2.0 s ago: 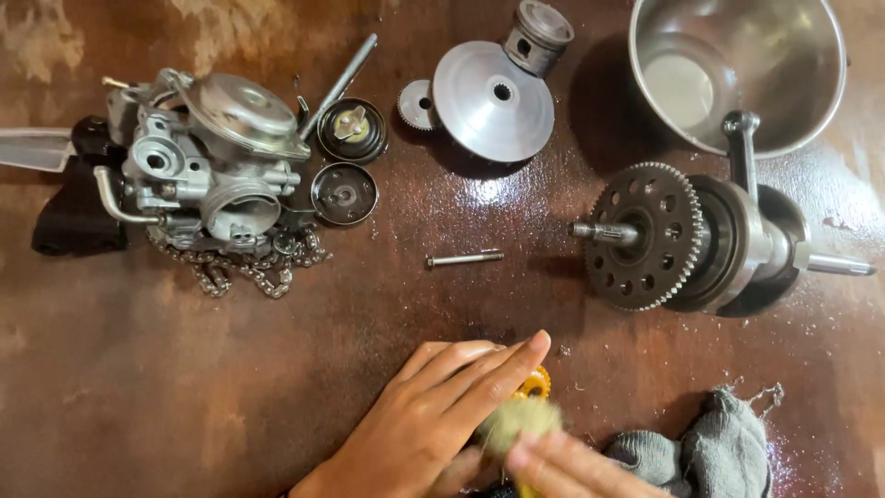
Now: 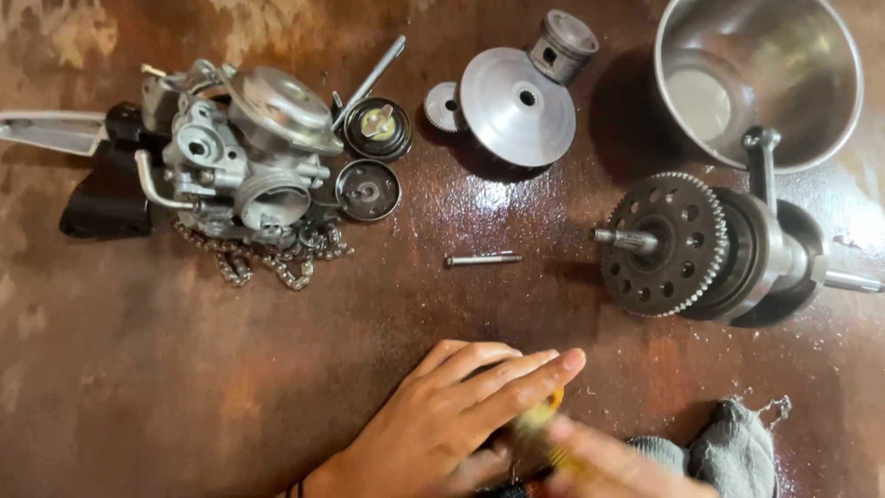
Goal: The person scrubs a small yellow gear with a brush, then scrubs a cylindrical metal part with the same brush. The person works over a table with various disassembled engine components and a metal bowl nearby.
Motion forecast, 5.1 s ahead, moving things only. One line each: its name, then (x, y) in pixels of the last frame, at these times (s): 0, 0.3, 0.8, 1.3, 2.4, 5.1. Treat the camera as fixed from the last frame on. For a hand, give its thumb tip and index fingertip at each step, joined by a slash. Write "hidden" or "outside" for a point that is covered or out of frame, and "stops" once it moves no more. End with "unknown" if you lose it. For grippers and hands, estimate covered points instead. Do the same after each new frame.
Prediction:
small yellow gear with metal hub: (545, 403) (537, 410) (547, 399) (553, 401) (528, 411) (541, 391)
paintbrush with wooden red-tipped handle: (553, 458) (552, 452) (529, 458) (557, 457) (565, 455) (545, 455)
left hand: (517, 448)/(573, 357) (509, 447)/(572, 363) (516, 453)/(565, 358) (513, 457)/(572, 363) (507, 445)/(568, 361) (510, 436)/(551, 342)
right hand: (591, 478)/(584, 438) (581, 488)/(570, 445) outside/(529, 457) outside/(530, 466) outside/(589, 471) (580, 476)/(583, 446)

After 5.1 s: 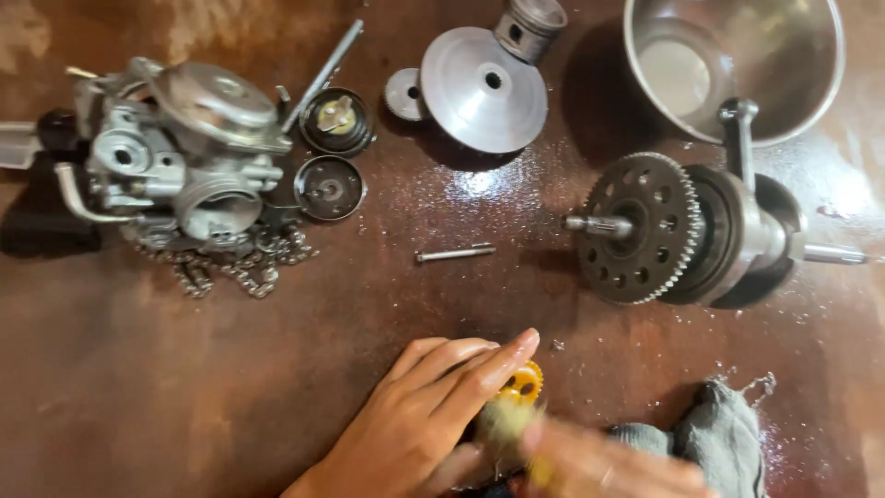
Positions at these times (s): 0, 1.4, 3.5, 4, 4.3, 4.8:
small yellow gear with metal hub: (517, 386) (497, 409) (438, 391) (436, 405) (441, 398) (432, 401)
paintbrush with wooden red-tipped handle: (526, 450) (608, 455) hidden (770, 30) (728, 145) (619, 448)
left hand: (488, 433)/(525, 336) (486, 448)/(525, 344) (435, 381)/(435, 314) (445, 431)/(465, 356) (422, 439)/(431, 347) (435, 437)/(437, 383)
right hand: (562, 469)/(564, 440) (576, 427)/(566, 393) unknown

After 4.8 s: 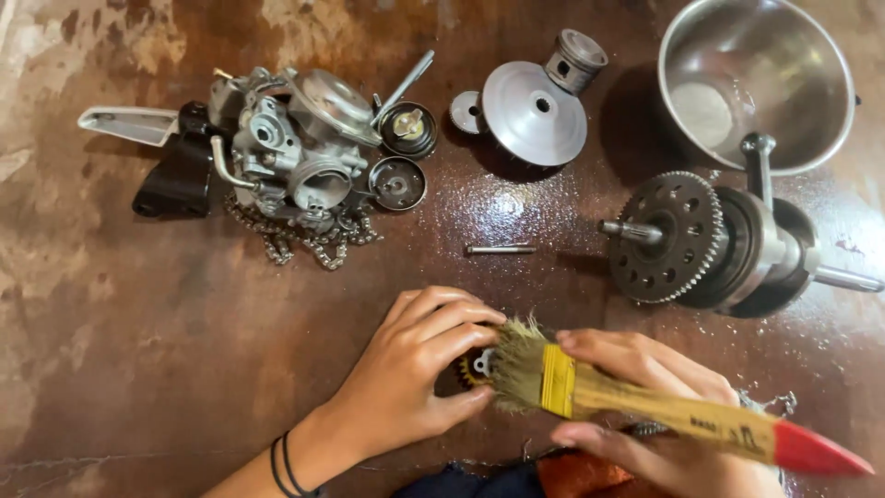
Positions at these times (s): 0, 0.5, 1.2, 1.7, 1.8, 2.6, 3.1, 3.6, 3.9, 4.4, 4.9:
small yellow gear with metal hub: (484, 362) (489, 367) (488, 362) (489, 368) (494, 365) (490, 363) (486, 368) (493, 360) (498, 360) stops
paintbrush with wooden red-tipped handle: (650, 405) (646, 395) (631, 418) (636, 399) (636, 433) (629, 409) (639, 391) (663, 367) (671, 363) (649, 411) (638, 411)
left hand: (485, 394)/(490, 346) (494, 406)/(507, 294) (493, 398)/(506, 295) (495, 404)/(514, 300) (493, 403)/(515, 301) (493, 399)/(516, 296) (492, 401)/(519, 298) (499, 399)/(514, 298) (499, 396)/(510, 299) (495, 396)/(511, 311) (490, 395)/(502, 346)
right hand: (558, 433)/(575, 336) (553, 423)/(564, 361) (555, 422)/(570, 365) (550, 422)/(574, 369) (571, 435)/(565, 395) (550, 420)/(591, 362) (548, 405)/(574, 361) (590, 390)/(610, 348) (599, 383)/(616, 342) (562, 439)/(576, 383) (563, 431)/(565, 401)

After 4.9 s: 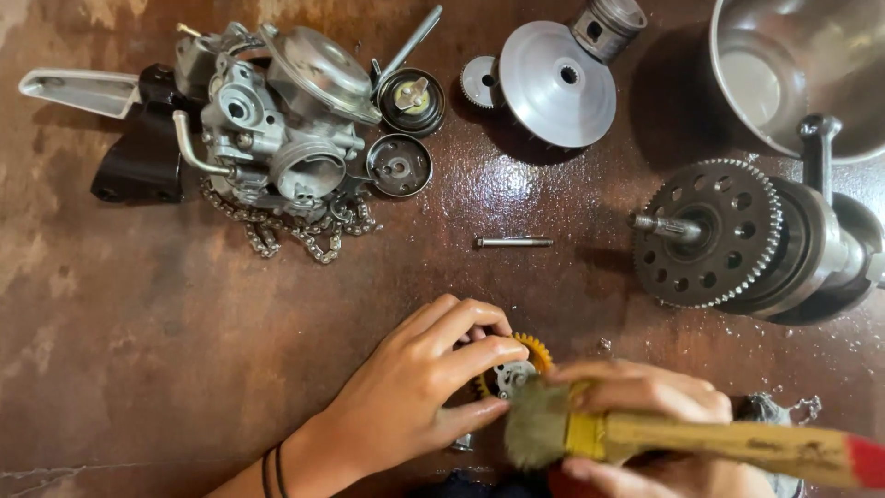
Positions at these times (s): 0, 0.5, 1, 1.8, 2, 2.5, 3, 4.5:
small yellow gear with metal hub: (514, 373) (508, 377) (512, 372) (524, 359) (522, 357) (517, 360) stops
paintbrush with wooden red-tipped handle: (671, 436) (682, 405) (662, 416) (682, 408) (692, 403) (671, 405) (665, 402) (653, 395)
left hand: (501, 409)/(516, 356) (504, 414)/(511, 359) (504, 412)/(526, 321) (513, 403)/(513, 342) (512, 410)/(518, 332) (516, 407)/(520, 316) (512, 405)/(506, 316) (509, 410)/(509, 325)
right hand: (583, 453)/(586, 419) (578, 421)/(607, 377) (587, 458)/(592, 396) (599, 440)/(611, 385) (612, 442)/(621, 386) (587, 421)/(612, 372) (578, 404)/(612, 359) (564, 384)/(604, 356)

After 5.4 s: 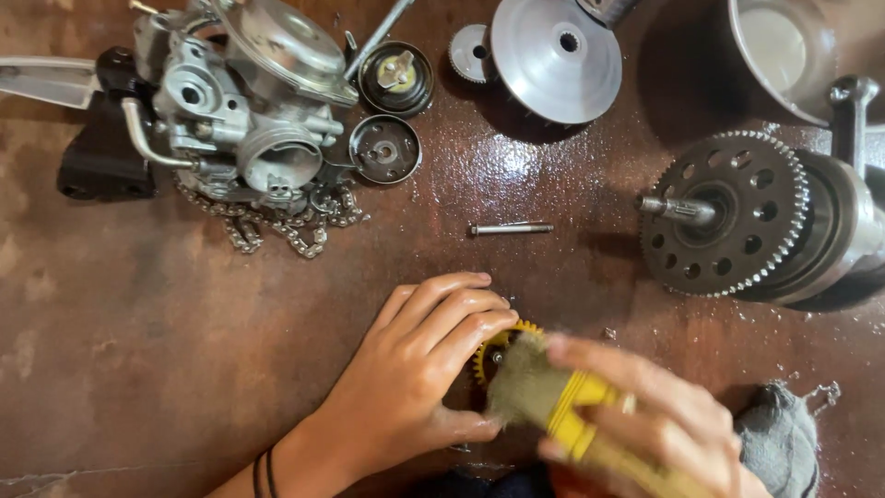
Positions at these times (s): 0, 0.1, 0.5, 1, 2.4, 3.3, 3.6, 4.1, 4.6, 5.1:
small yellow gear with metal hub: (503, 357) (513, 366) (514, 377) (520, 378) (501, 359) (505, 359) (502, 363) (493, 370) (500, 366) (517, 358)
paintbrush with wooden red-tipped handle: (622, 457) (652, 413) (644, 430) (657, 407) (612, 433) (590, 442) (576, 448) (624, 443) (652, 434) (589, 453)
left hand: (495, 422)/(509, 321) (505, 412)/(508, 322) (503, 421)/(515, 332) (512, 425)/(515, 335) (499, 405)/(491, 316) (502, 412)/(493, 322) (500, 413)/(491, 326) (508, 439)/(472, 298) (478, 417)/(508, 324) (504, 403)/(515, 314)
right hand: (543, 432)/(596, 398) (557, 395)/(612, 370) (561, 418)/(610, 390) (568, 388)/(619, 368) (552, 402)/(581, 383) (563, 434)/(586, 417) (546, 427)/(561, 415) (553, 417)/(570, 389) (555, 408)/(567, 376) (559, 454)/(575, 434)

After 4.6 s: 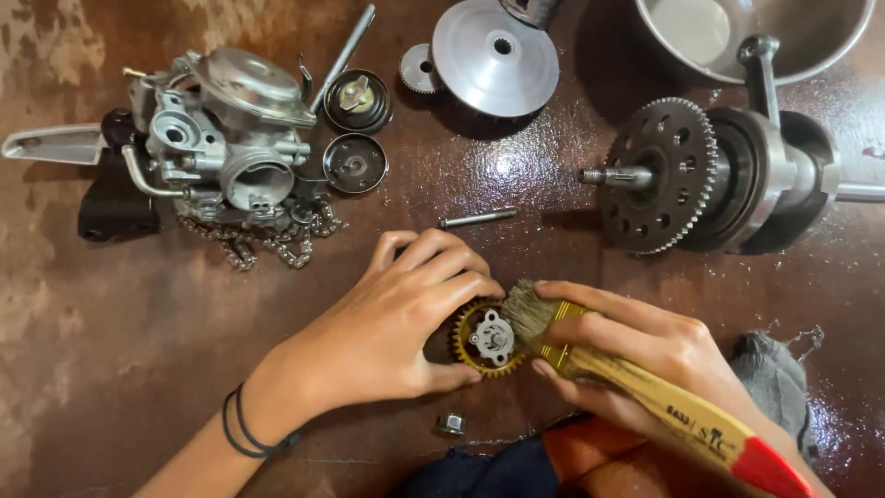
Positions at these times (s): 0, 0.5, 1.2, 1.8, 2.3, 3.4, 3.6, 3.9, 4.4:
small yellow gear with metal hub: (489, 338) (503, 328) (504, 340) (511, 337) (507, 321) (516, 354) stops
paintbrush with wooden red-tipped handle: (636, 383) (581, 409) (660, 384) (623, 400) (612, 409) (641, 384) (645, 405) (634, 414) (572, 426)
left hand: (475, 387)/(492, 298) (497, 372)/(494, 287) (477, 385)/(494, 305) (504, 379)/(481, 311) (502, 365)/(468, 303) (512, 405)/(512, 305) (509, 404)/(511, 304) (522, 404)/(508, 310) (518, 397)/(506, 315)
right hand: (546, 372)/(553, 340) (555, 414)/(566, 393) (562, 379)/(578, 351) (562, 384)/(581, 368) (563, 396)/(572, 383) (563, 375)/(580, 344) (579, 406)/(593, 375) (571, 402)/(590, 380) (558, 398)/(574, 394)

